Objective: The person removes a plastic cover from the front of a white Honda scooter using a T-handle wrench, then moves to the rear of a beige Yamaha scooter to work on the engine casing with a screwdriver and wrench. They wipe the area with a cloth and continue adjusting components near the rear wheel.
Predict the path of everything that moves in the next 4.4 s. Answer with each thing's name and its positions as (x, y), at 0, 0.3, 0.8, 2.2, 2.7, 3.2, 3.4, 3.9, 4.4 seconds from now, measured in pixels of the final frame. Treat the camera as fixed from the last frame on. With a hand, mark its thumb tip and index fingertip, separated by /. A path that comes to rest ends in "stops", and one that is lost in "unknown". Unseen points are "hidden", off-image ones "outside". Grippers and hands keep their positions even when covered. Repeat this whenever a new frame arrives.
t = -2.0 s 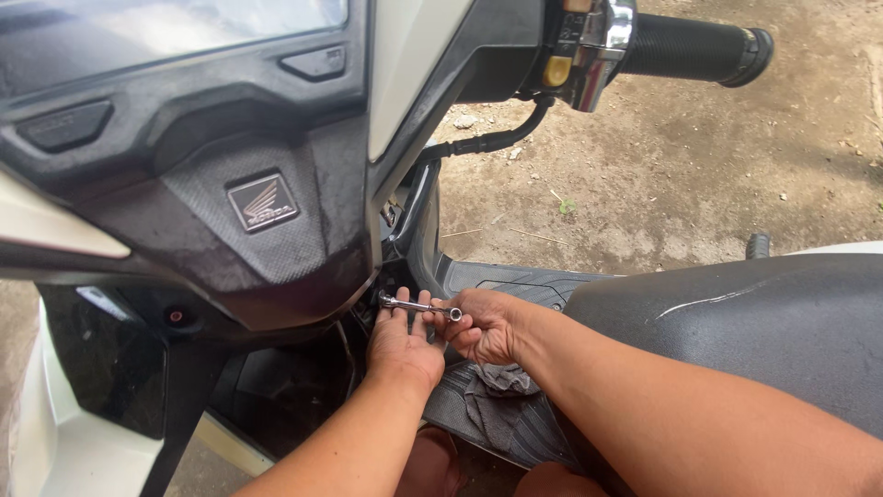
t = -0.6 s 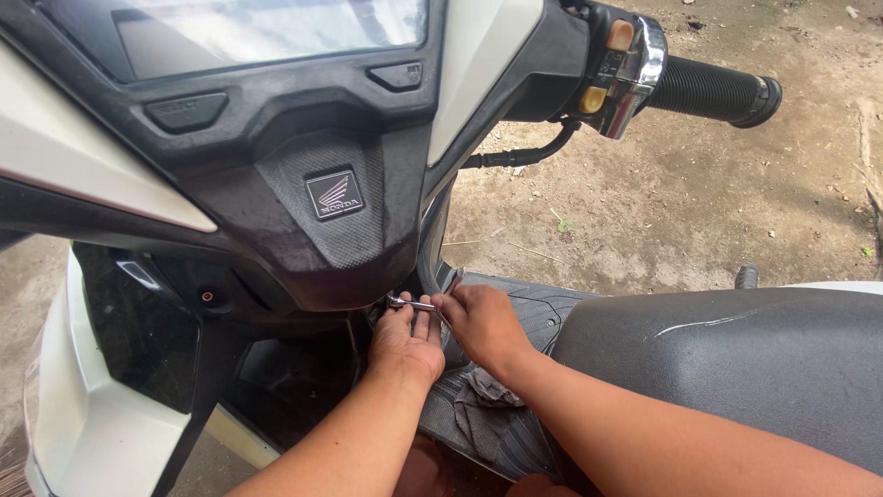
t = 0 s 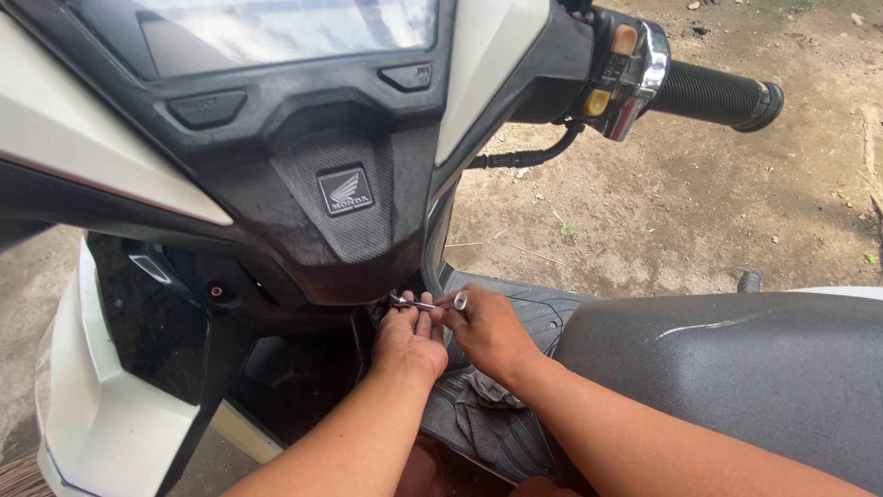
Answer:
right hand: (443, 307)/(450, 314) (440, 294)/(442, 312) (444, 295)/(448, 308) (443, 322)/(466, 313) (434, 295)/(430, 311) (437, 290)/(431, 306) (441, 280)/(434, 298) (444, 314)/(437, 292) (440, 298)/(431, 310)

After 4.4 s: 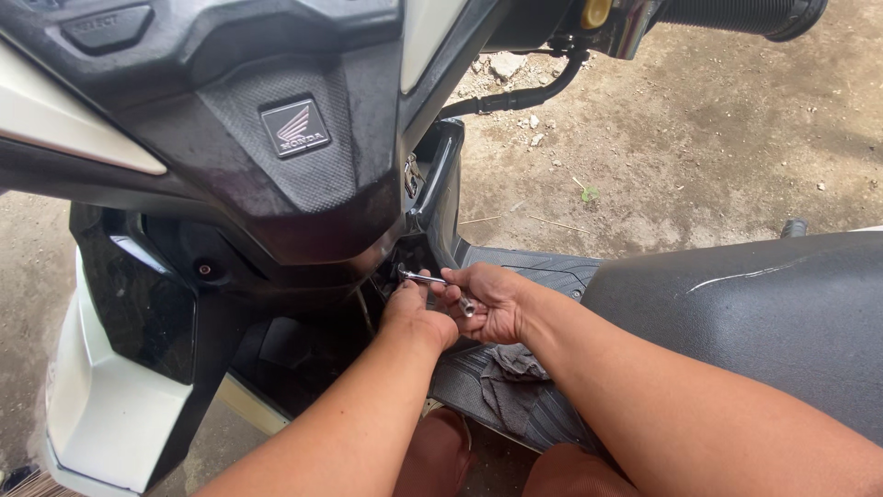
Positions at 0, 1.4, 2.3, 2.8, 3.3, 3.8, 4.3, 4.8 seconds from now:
chrome Y-shaped socket wrench: (451, 286) (443, 283) (443, 269) (444, 279) (441, 289) (446, 296) (515, 297) (555, 334)
left hand: (407, 283)/(421, 273) (415, 276)/(422, 264) (412, 266)/(445, 276) (410, 266)/(452, 276) (413, 269)/(453, 284) (420, 277)/(451, 306) (531, 274)/(537, 303) (560, 313)/(575, 331)
right hand: (446, 271)/(437, 283) (454, 276)/(451, 305) (444, 269)/(450, 279) (450, 269)/(455, 266) (430, 215)/(439, 232) (493, 218)/(501, 250) (542, 245)/(518, 255) (588, 296)/(549, 302)

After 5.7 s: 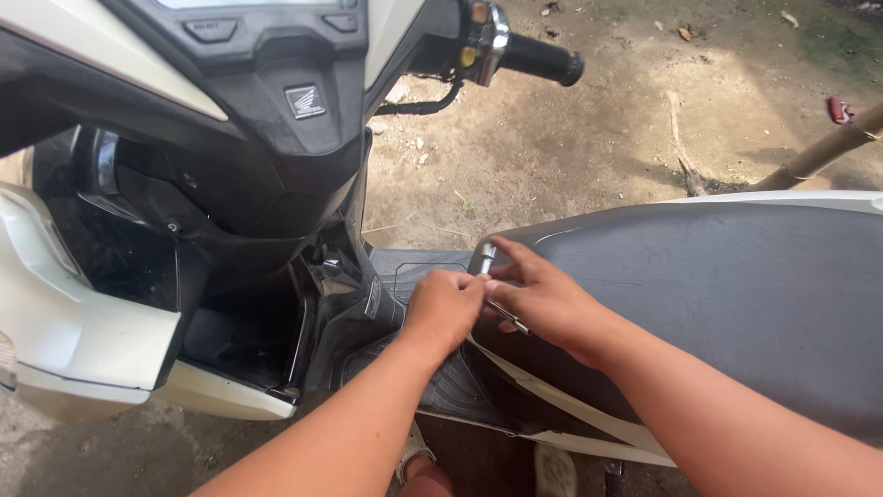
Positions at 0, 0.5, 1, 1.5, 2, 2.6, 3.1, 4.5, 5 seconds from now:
chrome Y-shaped socket wrench: (484, 287) (655, 381) (593, 405) (416, 313) (446, 247) (543, 275) (623, 288) (591, 236) outside
grey cloth: (428, 348) (428, 348) (428, 348) (428, 348) (428, 348) (428, 348) (428, 348) (468, 264) outside
Honda scooter handlebar with dashboard: (305, 101) (305, 101) (305, 101) (305, 101) (275, 100) (243, 47) (250, 90) (250, 90) hidden
left hand: (486, 276)/(481, 297) (689, 369)/(643, 392) (616, 388)/(582, 416) (422, 301)/(414, 308) unknown
right hand: (495, 278)/(493, 246) (678, 333)/(658, 313) (614, 321)/(589, 317) (443, 334)/(421, 298) (468, 267)/(446, 252) (567, 293)/(535, 278) (645, 314)/(610, 286) (594, 241)/(577, 232) outside

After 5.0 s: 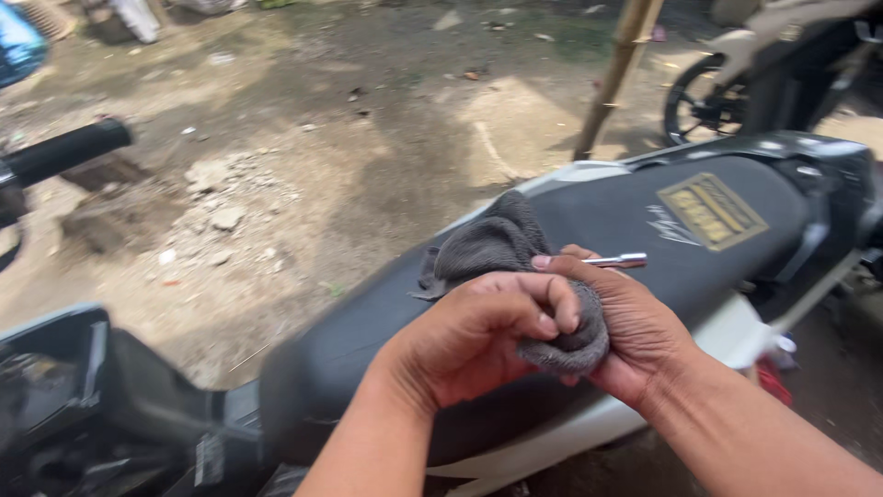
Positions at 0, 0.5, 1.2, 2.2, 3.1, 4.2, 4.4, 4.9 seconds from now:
chrome Y-shaped socket wrench: (596, 264) outside (733, 427) (754, 400) outside outside outside outside
grey cloth: (513, 269) outside (751, 487) (777, 443) outside outside outside outside
left hand: (543, 324)/(553, 329) outside/(878, 340) (749, 444)/(747, 442) (769, 409)/(767, 413) outside outside outside outside
right hand: (557, 256)/(554, 259) outside outside outside outside outside outside outside

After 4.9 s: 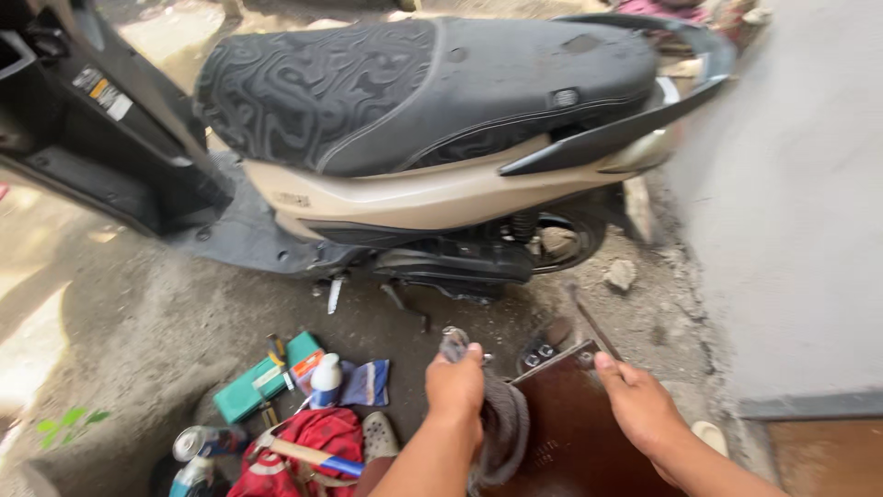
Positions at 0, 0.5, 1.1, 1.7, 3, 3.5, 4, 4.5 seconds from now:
chrome Y-shaped socket wrench: (461, 349) (451, 317) (456, 337) (474, 323) (483, 342) (456, 334) (487, 309) (493, 301)
grey cloth: (498, 418) (487, 342) (476, 358) (476, 348) (489, 388) (467, 369) (450, 340) (458, 337)
small brown stool with metal legs: (573, 425) (532, 390) (503, 388) hidden hidden hidden hidden hidden
left hand: (475, 342)/(473, 340) (459, 318)/(453, 327) (465, 335)/(460, 351) (478, 318)/(478, 330) (468, 330)/(461, 341) (433, 317)/(437, 319) (399, 325)/(390, 333) (438, 319)/(429, 322)
right hand: (600, 358)/(599, 370) (558, 323)/(558, 337) (534, 352)/(538, 358) (475, 327)/(463, 320) (474, 340)/(470, 350) (461, 336)/(452, 332) (492, 315)/(486, 322) (488, 306)/(482, 323)

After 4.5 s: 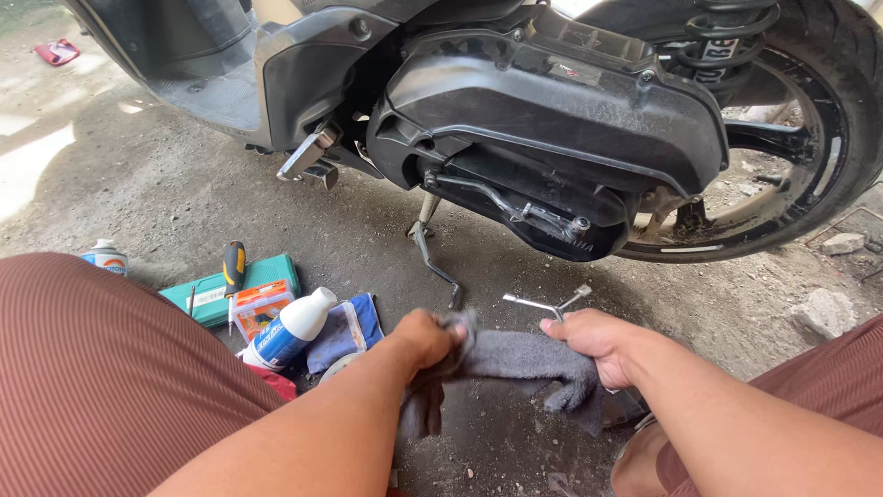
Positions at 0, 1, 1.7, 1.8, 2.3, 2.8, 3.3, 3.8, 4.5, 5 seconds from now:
chrome Y-shaped socket wrench: (557, 311) (548, 352) (498, 381) stops
grey cloth: (504, 359) (450, 387) stops
yellow and black screwdriver: (233, 279) (233, 279) (233, 279) (233, 279) (233, 279) (253, 314) (252, 281) (441, 372) (650, 478) (581, 356)
left hand: (469, 329)/(455, 333) (423, 293)/(413, 296) (431, 241)/(456, 276) (406, 219)/(415, 237) (252, 331)/(242, 329) (250, 351)/(254, 350) (241, 325)/(258, 323) (359, 429)/(364, 456) outside (598, 396)/(607, 437)
right hand: (545, 319)/(533, 343) (549, 364)/(547, 372) (471, 317)/(467, 308) (484, 334)/(494, 338) (457, 317)/(444, 326) (461, 330)/(447, 339) (443, 346)/(434, 353) (443, 480)/(477, 389) outside (716, 491)/(710, 471)

